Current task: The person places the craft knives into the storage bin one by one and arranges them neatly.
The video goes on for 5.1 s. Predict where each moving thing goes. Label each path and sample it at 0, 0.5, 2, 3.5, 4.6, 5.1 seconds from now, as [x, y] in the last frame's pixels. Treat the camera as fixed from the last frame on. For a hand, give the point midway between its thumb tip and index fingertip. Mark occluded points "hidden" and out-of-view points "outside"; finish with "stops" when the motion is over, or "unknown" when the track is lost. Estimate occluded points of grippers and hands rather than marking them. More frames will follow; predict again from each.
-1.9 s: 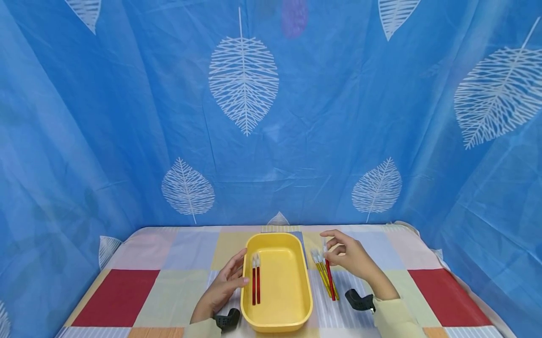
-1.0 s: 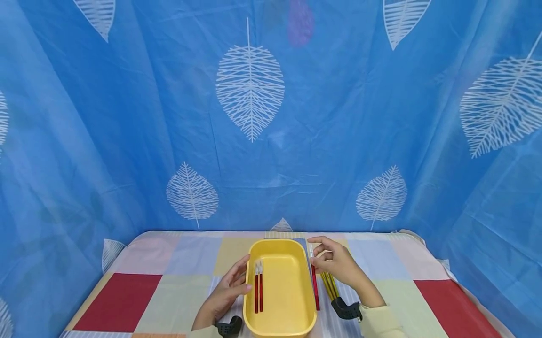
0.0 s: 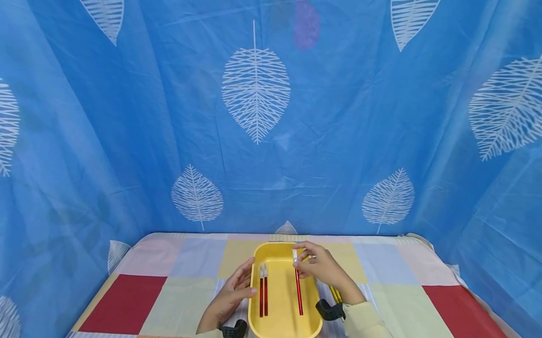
red craft knife: [298, 285] [291, 286] [278, 290] [270, 290] stops
right hand: [294, 257] [287, 259] [275, 270] [268, 271] [276, 259] [293, 257]

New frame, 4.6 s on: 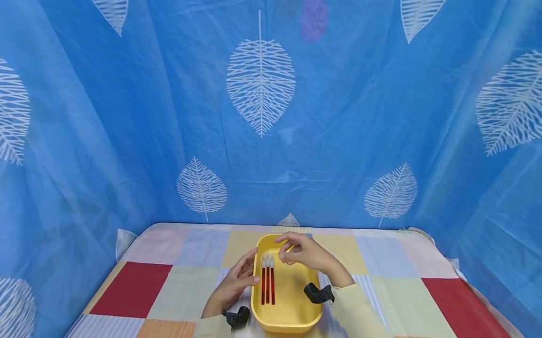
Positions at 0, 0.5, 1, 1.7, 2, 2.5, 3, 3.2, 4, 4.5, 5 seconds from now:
right hand: [279, 250] [295, 249] [314, 246] [330, 244] [334, 243] [338, 244] [339, 247] [338, 250] [340, 262] [341, 269] [339, 269]

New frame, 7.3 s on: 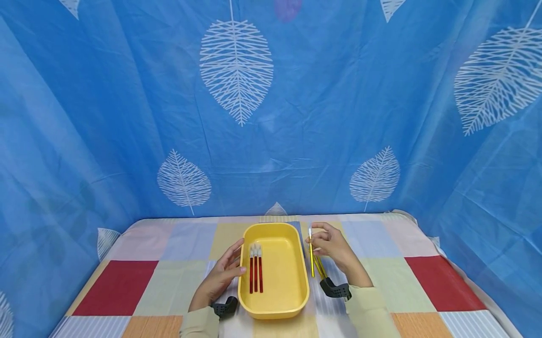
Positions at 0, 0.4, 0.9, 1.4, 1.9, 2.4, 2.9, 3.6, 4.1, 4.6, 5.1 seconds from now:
gold craft knife: [312, 254] [304, 256] [292, 260] [281, 258] [272, 259] [266, 264] [264, 267] stops
right hand: [312, 234] [304, 235] [293, 235] [282, 233] [274, 234] [266, 242] [265, 247] [264, 251] [264, 250] [264, 245] [272, 236]

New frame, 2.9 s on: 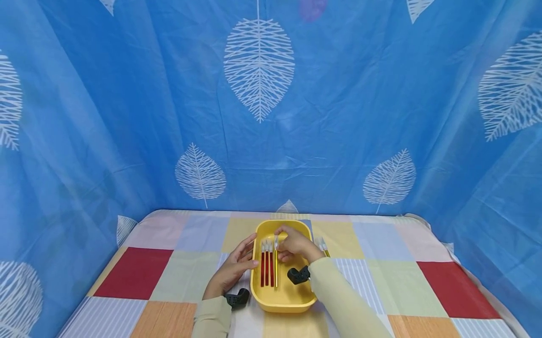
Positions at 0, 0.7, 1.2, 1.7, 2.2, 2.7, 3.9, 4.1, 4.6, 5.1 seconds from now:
right hand: [277, 243] [276, 247] [276, 246] [276, 241] [285, 233] [300, 227] [325, 234] [326, 236] [325, 243] [325, 244]

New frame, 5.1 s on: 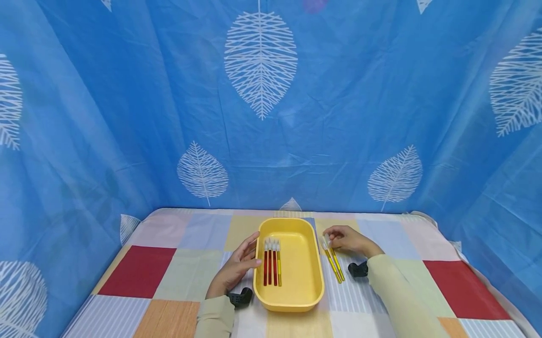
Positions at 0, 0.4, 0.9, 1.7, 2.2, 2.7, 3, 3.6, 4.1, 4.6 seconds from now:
gold craft knife: [335, 259] [339, 258] [339, 255] [337, 253] [329, 250] [318, 249] [309, 250] [295, 255] [288, 258] [285, 260]
right hand: [329, 242] [333, 239] [336, 236] [332, 230] [325, 227] [315, 225] [306, 227] [294, 233] [286, 236] [283, 240]

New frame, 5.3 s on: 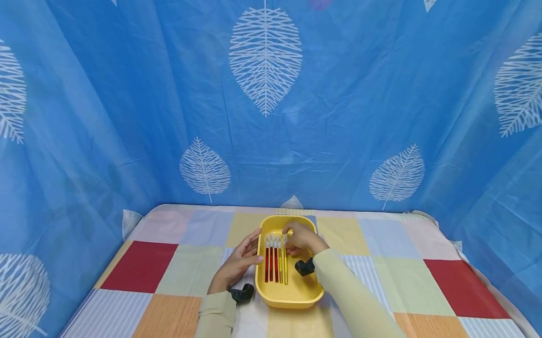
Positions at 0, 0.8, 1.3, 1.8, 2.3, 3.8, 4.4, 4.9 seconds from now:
right hand: [285, 241] [285, 239] [283, 233] [289, 228] [301, 220] [325, 234] [323, 241] [325, 244]

